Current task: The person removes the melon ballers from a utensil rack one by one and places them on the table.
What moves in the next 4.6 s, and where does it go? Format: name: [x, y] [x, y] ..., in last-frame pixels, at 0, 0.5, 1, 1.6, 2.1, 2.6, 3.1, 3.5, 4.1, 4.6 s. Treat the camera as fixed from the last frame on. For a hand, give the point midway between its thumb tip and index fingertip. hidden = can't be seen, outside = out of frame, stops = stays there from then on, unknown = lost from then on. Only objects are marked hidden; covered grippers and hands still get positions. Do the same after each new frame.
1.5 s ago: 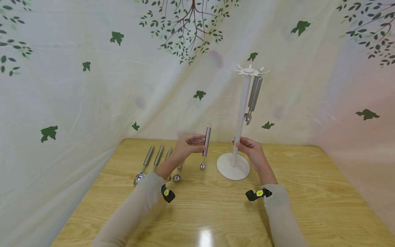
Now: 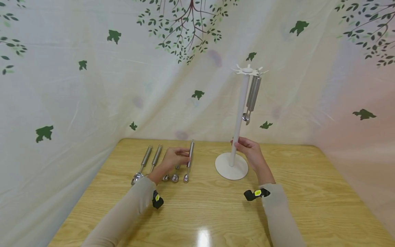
left hand: [191, 154] [190, 155] [189, 156] [189, 158] [190, 160] [188, 159] [188, 159] [189, 158] [195, 152] [207, 142]

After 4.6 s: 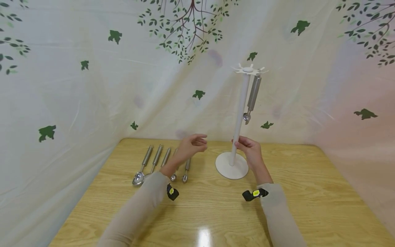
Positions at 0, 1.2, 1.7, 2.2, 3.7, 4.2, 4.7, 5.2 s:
steel melon baller with oval scoop: [254, 100] [254, 100] [255, 101] [256, 103] [261, 104] [263, 104] [255, 115] [235, 127]
left hand: [208, 141] [249, 99] [253, 100] [256, 98] [261, 99] [263, 98] [256, 109] [236, 121]

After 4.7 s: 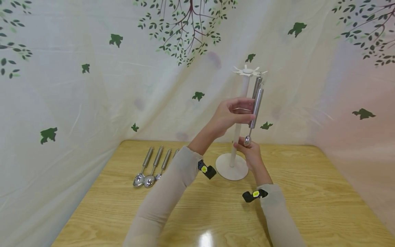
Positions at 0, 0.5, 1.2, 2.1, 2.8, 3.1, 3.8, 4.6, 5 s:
steel melon baller with oval scoop: [254, 116] [234, 128] [211, 143] [196, 156] [195, 160] [194, 161] [194, 162] stops
left hand: [254, 109] [235, 122] [211, 138] [197, 150] [196, 153] [196, 154] [196, 156] [197, 157] [197, 159]

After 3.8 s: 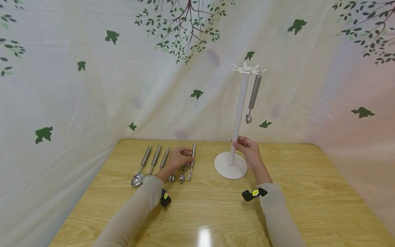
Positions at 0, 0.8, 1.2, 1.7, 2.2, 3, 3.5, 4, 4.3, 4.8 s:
left hand: [194, 154] [196, 156] [196, 158] [196, 158] [197, 159] [198, 160] [198, 157] [201, 150] [207, 142] [230, 114]

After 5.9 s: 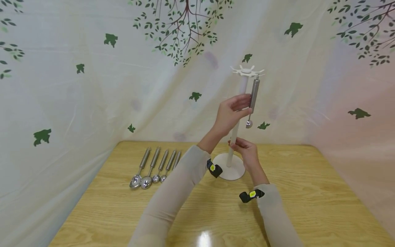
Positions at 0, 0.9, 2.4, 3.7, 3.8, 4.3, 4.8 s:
steel melon baller with round scoop: [253, 103] [254, 104] [254, 105] [245, 122] [239, 126] [217, 141] [208, 154]
left hand: [252, 102] [253, 104] [253, 103] [245, 120] [238, 124] [218, 139] [208, 152]

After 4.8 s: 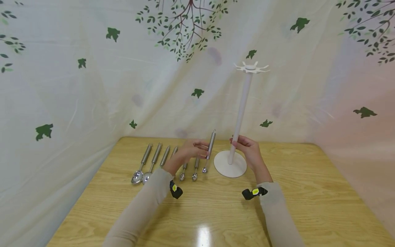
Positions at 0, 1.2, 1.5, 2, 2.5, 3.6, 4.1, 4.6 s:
steel melon baller with round scoop: [210, 151] [204, 162] stops
left hand: [210, 150] [206, 158] stops

